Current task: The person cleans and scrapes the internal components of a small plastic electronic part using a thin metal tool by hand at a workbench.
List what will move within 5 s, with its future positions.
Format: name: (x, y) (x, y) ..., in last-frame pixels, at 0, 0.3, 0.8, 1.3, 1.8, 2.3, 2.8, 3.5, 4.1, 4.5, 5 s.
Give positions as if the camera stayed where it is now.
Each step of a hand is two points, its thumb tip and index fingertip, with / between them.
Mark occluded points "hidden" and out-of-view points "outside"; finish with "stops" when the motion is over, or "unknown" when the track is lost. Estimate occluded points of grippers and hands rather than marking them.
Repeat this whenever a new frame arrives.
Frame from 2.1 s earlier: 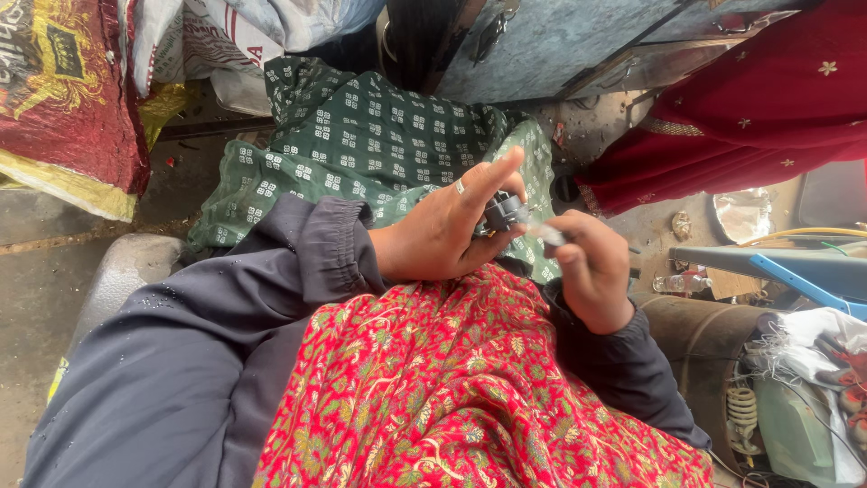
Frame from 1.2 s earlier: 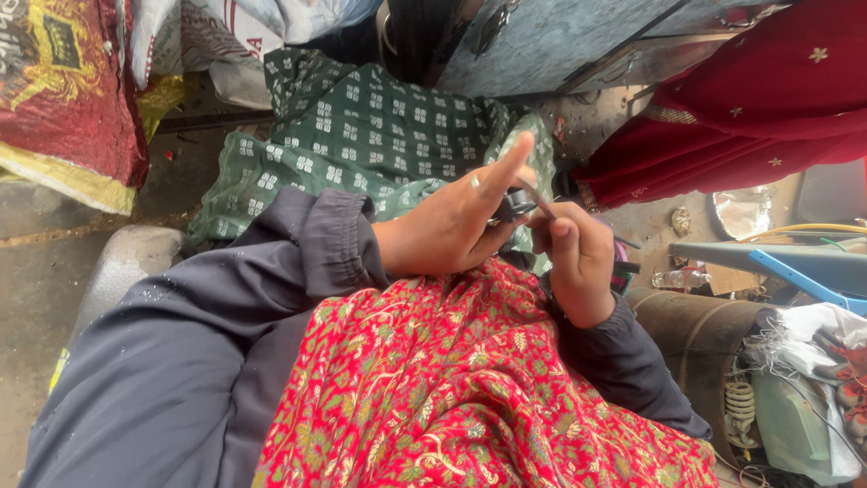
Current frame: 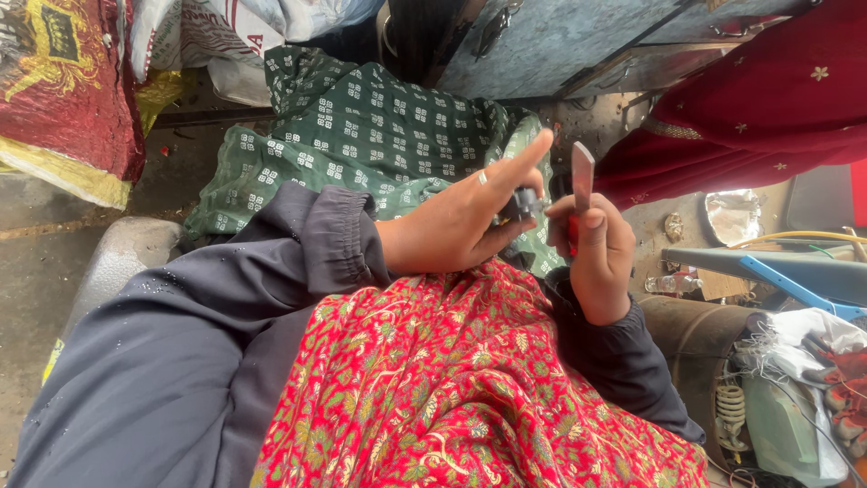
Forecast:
small round black plastic part with wires: (522, 205) (513, 170) (535, 181) (514, 180) (524, 188) (530, 178) (534, 187) (530, 183) (526, 185) (530, 173) (528, 174)
red-handled knife: (581, 203) (578, 196) (592, 205) (600, 219) (548, 250) (603, 220) (579, 214) (615, 178) (602, 173) (596, 170) (581, 187)
left hand: (521, 229)/(540, 132) (507, 185)/(528, 126) (527, 204)/(542, 136) (525, 202)/(531, 136) (525, 207)/(532, 163) (524, 208)/(538, 148) (529, 209)/(547, 160) (494, 146)/(542, 157) (507, 163)/(528, 153) (522, 194)/(536, 150) (515, 187)/(539, 153)
right hand: (597, 209)/(555, 209) (580, 204)/(563, 187) (545, 213)/(559, 193) (550, 231)/(555, 224) (524, 238)/(529, 218) (553, 215)/(562, 199) (543, 211)/(556, 215) (575, 192)/(574, 191) (567, 191)/(565, 178) (574, 189)/(565, 172) (568, 200)/(566, 193)

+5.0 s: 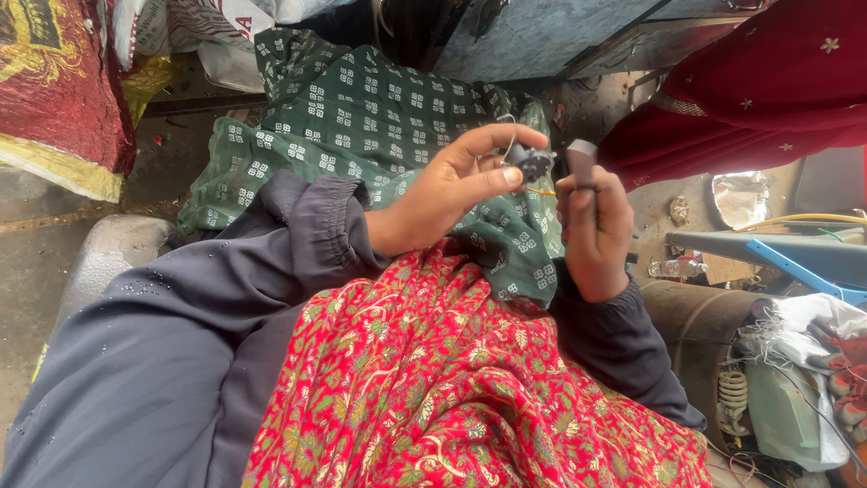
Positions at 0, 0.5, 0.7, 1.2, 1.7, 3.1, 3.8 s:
small round black plastic part with wires: (528, 163) (538, 195) (537, 200) (534, 206) (534, 212) (505, 166) (514, 180)
red-handled knife: (584, 176) (570, 209) (564, 214) (564, 213) (560, 226) (575, 212) (544, 217)
left hand: (515, 177)/(540, 141) (530, 216)/(552, 169) (531, 225)/(550, 182) (528, 232)/(549, 190) (523, 232)/(551, 195) (499, 186)/(529, 155) (509, 201)/(536, 174)
right hand: (570, 190)/(568, 182) (522, 215)/(570, 197) (519, 217)/(568, 198) (515, 225)/(565, 200) (516, 221)/(561, 206) (581, 218)/(572, 199) (569, 250)/(566, 199)

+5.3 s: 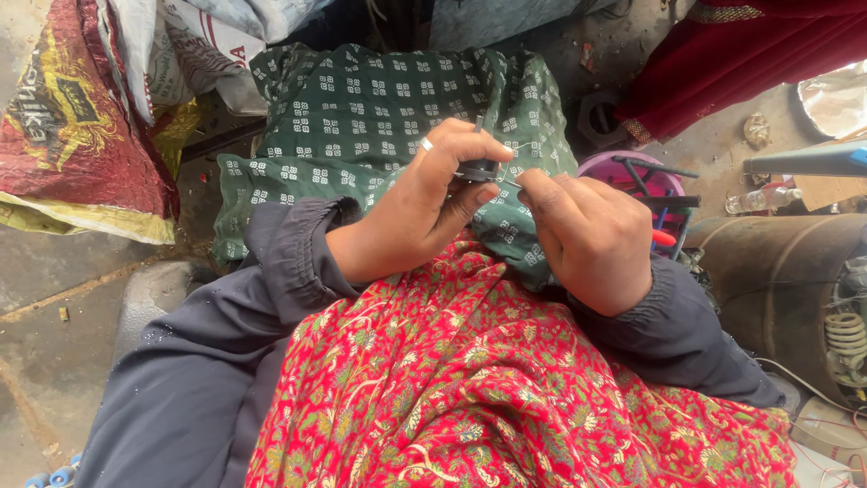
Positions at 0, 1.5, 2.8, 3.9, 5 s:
small round black plastic part with wires: (475, 169) (487, 182) (491, 193) (499, 198) (490, 206)
red-handled knife: (596, 213) (528, 200) (555, 205) (540, 213) (608, 239)
left hand: (492, 192)/(502, 154) (490, 196)/(515, 174) (496, 217)/(509, 171) (492, 212)/(517, 173) (489, 214)/(512, 174)
right hand: (530, 200)/(525, 176) (536, 207)/(517, 198) (559, 206)/(555, 187) (548, 220)/(539, 199) (546, 222)/(538, 196)

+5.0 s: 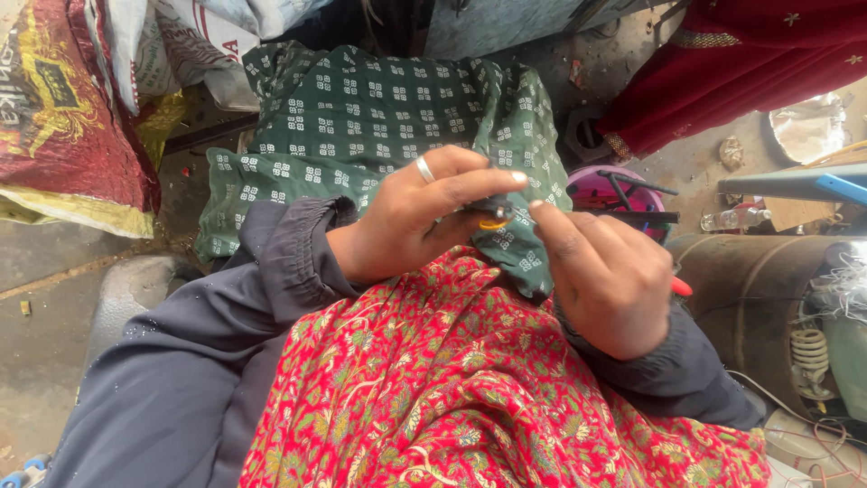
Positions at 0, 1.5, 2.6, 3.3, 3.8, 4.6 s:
small round black plastic part with wires: (490, 211) (488, 222) (488, 201) (478, 188) (474, 203) (479, 208)
red-handled knife: (607, 249) (617, 256) (536, 219) (593, 228) (589, 242) (534, 223)
left hand: (489, 219)/(515, 181) (487, 245)/(506, 202) (495, 229)/(519, 185) (500, 226)/(516, 154) (500, 263)/(524, 173) (495, 244)/(493, 178)
right hand: (546, 230)/(539, 204) (546, 252)/(537, 228) (545, 229)/(535, 213) (533, 225)/(527, 193) (534, 237)/(518, 208) (539, 226)/(535, 206)

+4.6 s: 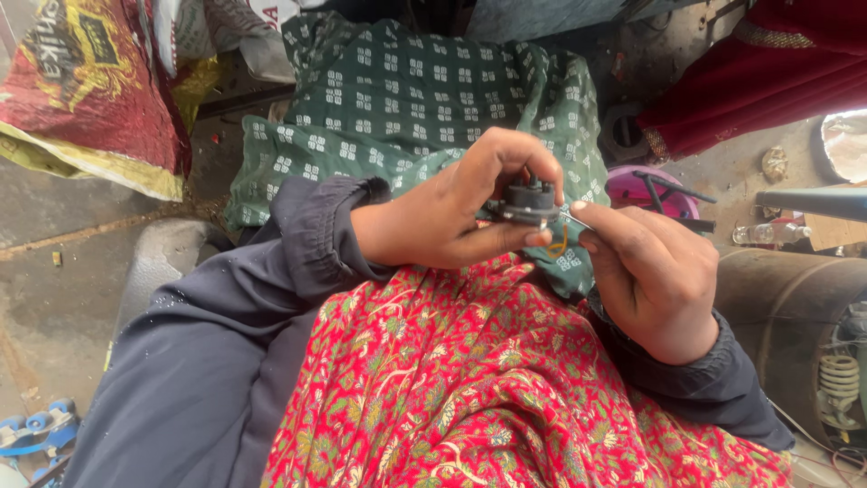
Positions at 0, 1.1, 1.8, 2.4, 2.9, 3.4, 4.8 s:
small round black plastic part with wires: (527, 203) (521, 189) (532, 193) (514, 190) (503, 160) (492, 150) (380, 113)
red-handled knife: (583, 224) (603, 211) (588, 211) (574, 200) (547, 179) (510, 173) (420, 162)
left hand: (540, 242)/(545, 174) (550, 218)/(566, 159) (533, 227)/(555, 182) (541, 230)/(553, 166) (531, 184)/(528, 155) (498, 111)/(506, 138) (364, 53)/(360, 40)
right hand: (586, 227)/(586, 205) (604, 221)/(610, 204) (593, 212)/(597, 196) (580, 206)/(576, 183) (552, 186)/(551, 173) (515, 184)/(512, 174) (413, 171)/(404, 144)

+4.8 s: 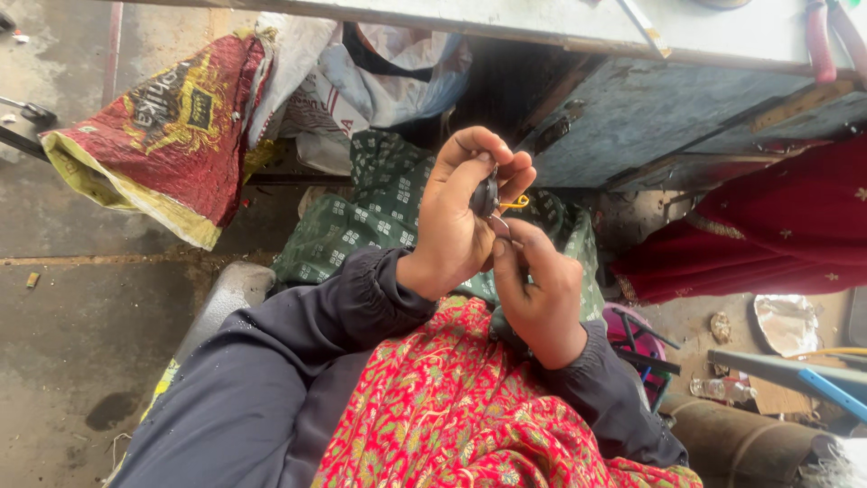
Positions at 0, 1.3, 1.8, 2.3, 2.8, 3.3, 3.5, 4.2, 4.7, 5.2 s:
small round black plastic part with wires: (485, 195) (494, 198) (501, 208) (496, 208) (490, 203) (487, 191) (488, 191) (495, 197) (512, 202) (508, 198)
red-handled knife: (508, 236) (500, 226) (504, 230) (524, 285) (513, 285) (500, 218) (501, 216) (497, 219) (524, 274) (529, 273)
left hand: (485, 154)/(490, 146) (488, 159)/(492, 169) (490, 172)/(502, 194) (495, 167)/(499, 186) (493, 164)/(489, 168) (488, 151)/(483, 155) (487, 150)/(484, 157) (490, 156)/(492, 176) (504, 162)/(530, 179) (513, 160)/(531, 167)
right hand: (501, 241)/(499, 220) (498, 232)/(495, 229) (502, 237)/(497, 231) (507, 240)/(490, 233) (501, 232)/(486, 241) (502, 232)/(493, 214) (501, 233)/(493, 212) (498, 231)/(493, 218) (508, 232)/(495, 230) (519, 223)/(501, 240)

